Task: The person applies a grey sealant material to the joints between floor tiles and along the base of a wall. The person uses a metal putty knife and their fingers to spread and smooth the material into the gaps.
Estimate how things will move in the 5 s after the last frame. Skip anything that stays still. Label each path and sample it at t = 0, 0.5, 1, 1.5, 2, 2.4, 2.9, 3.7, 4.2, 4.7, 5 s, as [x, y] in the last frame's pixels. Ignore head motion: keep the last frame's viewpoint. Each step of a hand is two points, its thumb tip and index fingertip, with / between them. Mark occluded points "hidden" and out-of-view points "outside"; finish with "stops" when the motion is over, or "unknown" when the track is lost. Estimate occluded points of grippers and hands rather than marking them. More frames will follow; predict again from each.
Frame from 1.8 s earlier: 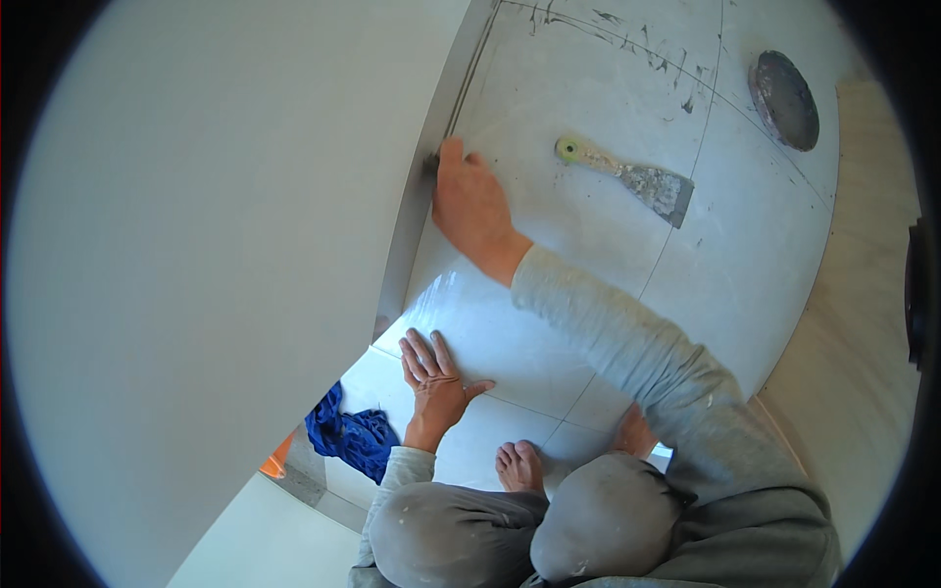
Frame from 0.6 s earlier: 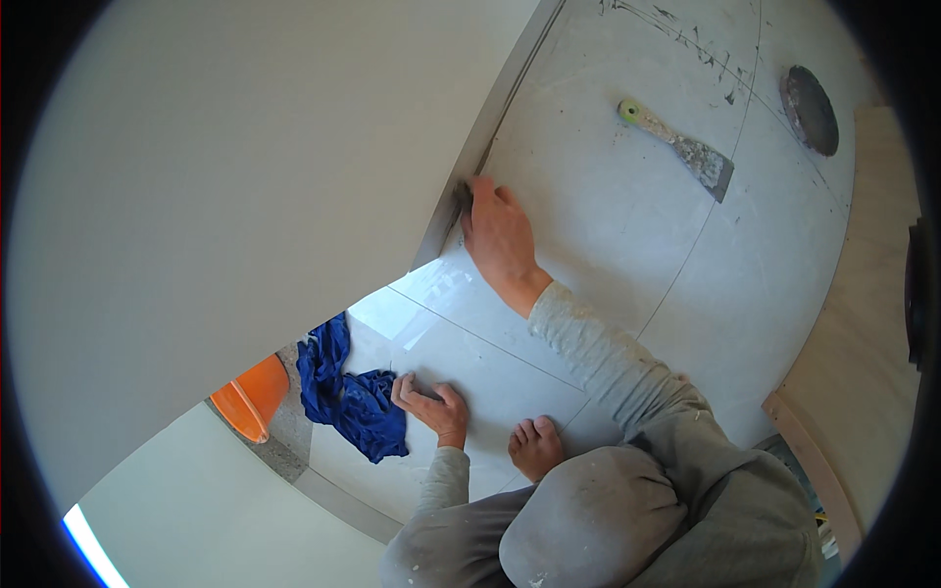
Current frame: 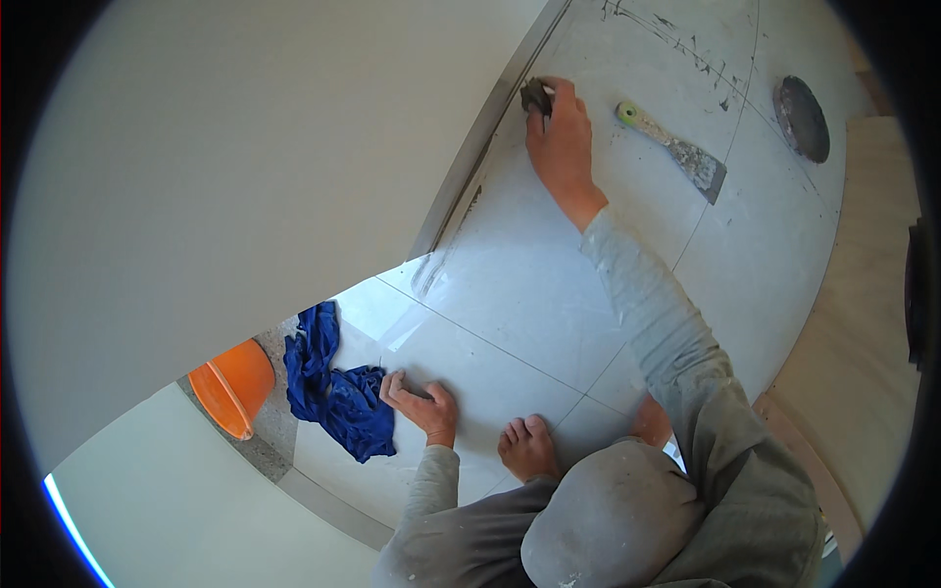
small grey sealant-covered spreader: [537, 97] [429, 263] [432, 250] outside [454, 200] outside [501, 129] [540, 37] [447, 246] [439, 256] [465, 290]
left hand: [425, 388]/[401, 372] [421, 390]/[398, 373] [421, 389]/[398, 372] [422, 393]/[400, 376] [420, 397]/[398, 380] [425, 393]/[403, 374] [416, 398]/[394, 379] [420, 395]/[397, 379] [421, 392]/[400, 375] [423, 387]/[402, 372] [432, 369]/[415, 357]
right hand: [531, 121]/[539, 98] [444, 269]/[441, 254] [450, 256]/[446, 235] [578, 9]/outside [478, 211]/[472, 177] outside [516, 125]/[523, 89] [541, 71]/[560, 34] [458, 250]/[463, 208] [443, 264]/[447, 233] [463, 291]/[461, 282]

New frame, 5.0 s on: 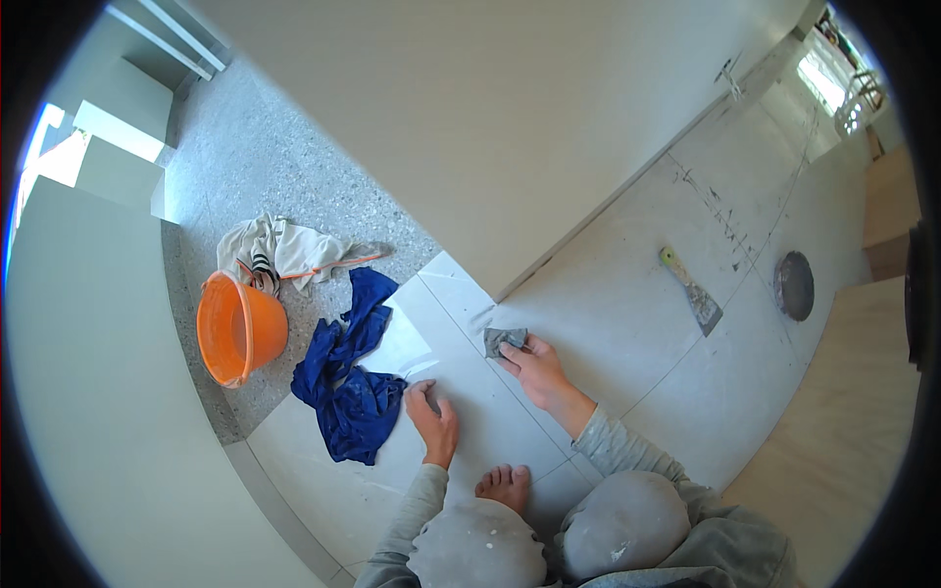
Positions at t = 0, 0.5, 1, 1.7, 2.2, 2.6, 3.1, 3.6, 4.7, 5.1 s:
small grey sealant-covered spreader: [503, 343] [488, 343] [440, 267] [444, 256] [481, 289] [436, 255] [461, 257] [429, 255] [475, 286] [448, 253]
left hand: [440, 400]/[430, 383] [485, 355]/[492, 356] [443, 271]/[435, 267] [445, 273]/[437, 253] [474, 302]/[471, 280] [438, 259]/[434, 251] [469, 280]/[459, 262] [432, 262]/[423, 245] [469, 299]/[466, 278] [444, 269]/[440, 257]
right hand: [502, 342]/[501, 336] [498, 352]/[488, 348] [577, 403]/[576, 388] [610, 372]/[609, 358] [609, 371]/[609, 356] [608, 374]/[607, 358] [606, 380]/[606, 363] stops

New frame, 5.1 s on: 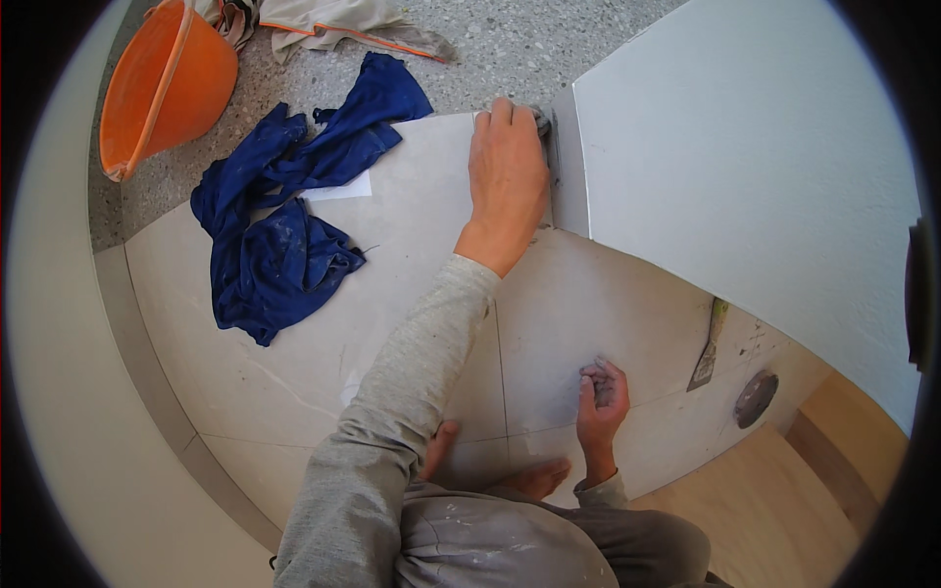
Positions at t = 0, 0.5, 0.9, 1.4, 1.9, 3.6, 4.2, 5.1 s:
small grey sealant-covered spreader: [540, 126] [539, 173] [544, 155] [523, 117] [525, 160] [529, 171] [506, 137] [526, 118]
left hand: [520, 142]/[525, 124] [523, 183]/[532, 157] [533, 170]/[536, 153] [519, 129]/[512, 111] [525, 166]/[518, 146] [531, 197]/[526, 167] [511, 148]/[507, 131] [517, 132]/[529, 110]

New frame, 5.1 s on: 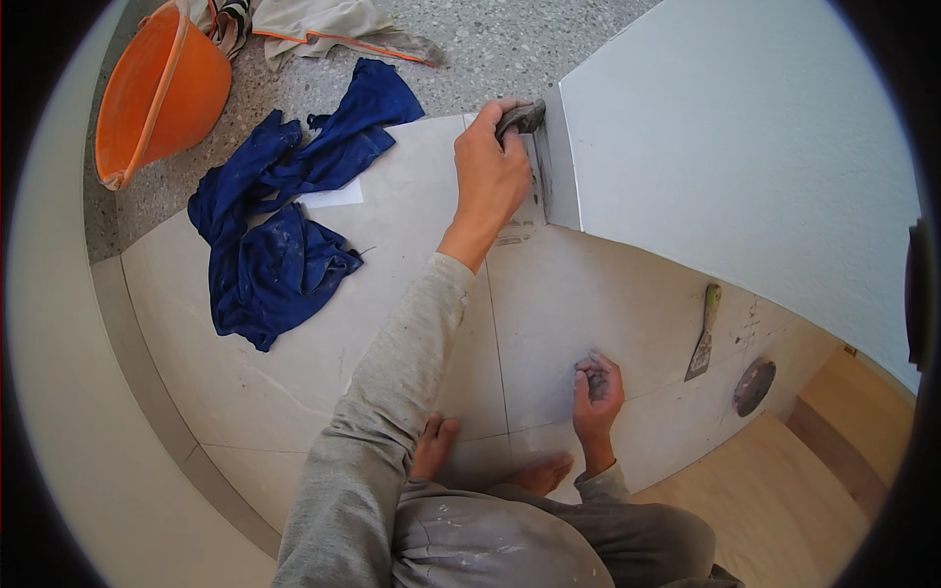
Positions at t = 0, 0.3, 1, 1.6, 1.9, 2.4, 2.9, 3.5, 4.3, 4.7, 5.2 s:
small grey sealant-covered spreader: [520, 119] [518, 216] [548, 230] [545, 291] [552, 307] [548, 331] [564, 342] [578, 336] [587, 345] [602, 337] [620, 350]
left hand: [513, 133]/[523, 111] [514, 219]/[519, 191] [545, 240]/[539, 222] [527, 290]/[526, 276] [539, 311]/[542, 278] [539, 328]/[548, 313] [518, 139]/[527, 114] [526, 230]/[543, 190] [511, 154]/[529, 123] [527, 255]/[547, 220] [540, 271]/[551, 230]
right hand: [582, 374]/[592, 353] [585, 375]/[595, 355] [583, 375]/[592, 355] [536, 333]/[538, 308] [552, 323]/[546, 317] [554, 344]/[543, 342] [567, 352]/[558, 351] [580, 345]/[571, 340] [589, 355]/[582, 347] [601, 347]/[595, 341] [624, 357]/[620, 350]

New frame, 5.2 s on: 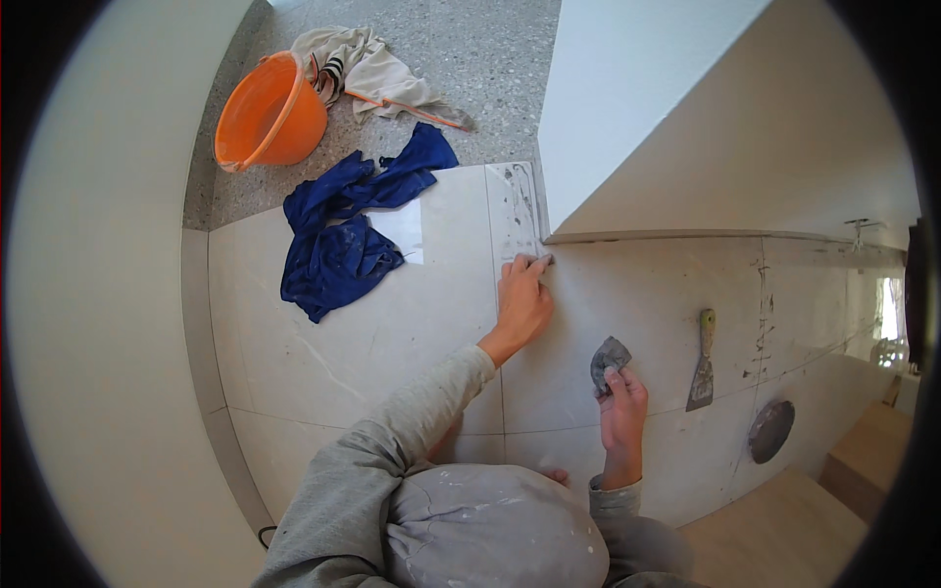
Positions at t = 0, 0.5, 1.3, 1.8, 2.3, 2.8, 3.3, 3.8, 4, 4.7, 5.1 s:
small grey sealant-covered spreader: [609, 363] [621, 372] [615, 376] [606, 373] [606, 379] stops
left hand: [538, 290]/[548, 258] [512, 271]/[548, 242] [482, 260]/[525, 237] [549, 288]/[524, 248] [576, 291]/[536, 238] [559, 284]/[539, 239] [566, 289]/[544, 237] [562, 288]/[542, 233] [561, 288]/[544, 236] [550, 283]/[539, 238] [541, 283]/[531, 246]
right hand: [612, 369]/[608, 364] [618, 382]/[613, 379] [615, 386]/[607, 384] [604, 383]/[600, 384] [606, 387]/[603, 388] stops

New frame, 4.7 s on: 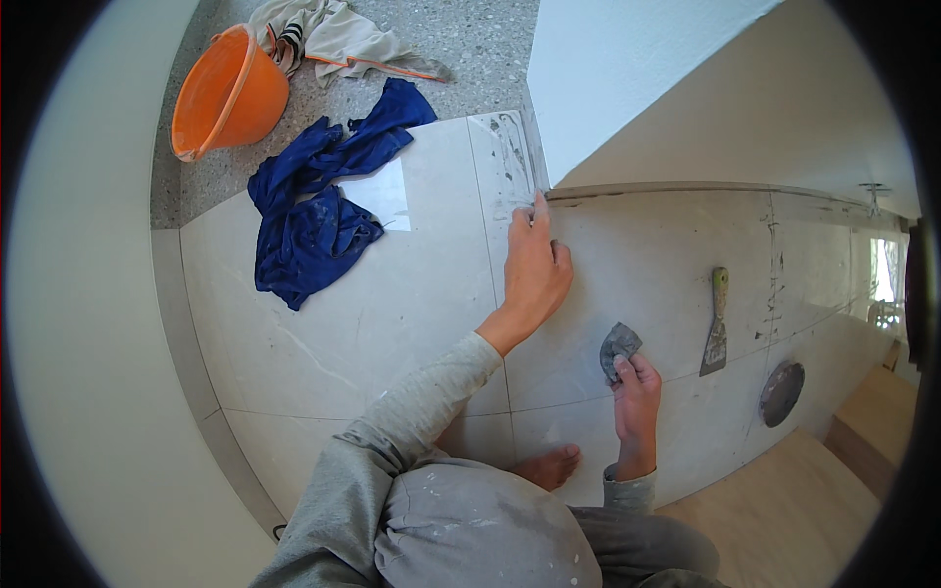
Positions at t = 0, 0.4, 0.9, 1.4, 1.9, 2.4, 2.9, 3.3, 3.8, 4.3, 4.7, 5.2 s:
left hand: [550, 244]/[534, 193] [539, 244]/[526, 203] [553, 233]/[542, 200] [573, 242]/[549, 194] [571, 254]/[537, 195] [564, 253]/[536, 197] [548, 246]/[528, 205] [545, 237]/[531, 198] [521, 249]/[539, 206] [501, 226]/[513, 185] [532, 248]/[536, 207] [523, 242]/[543, 205]

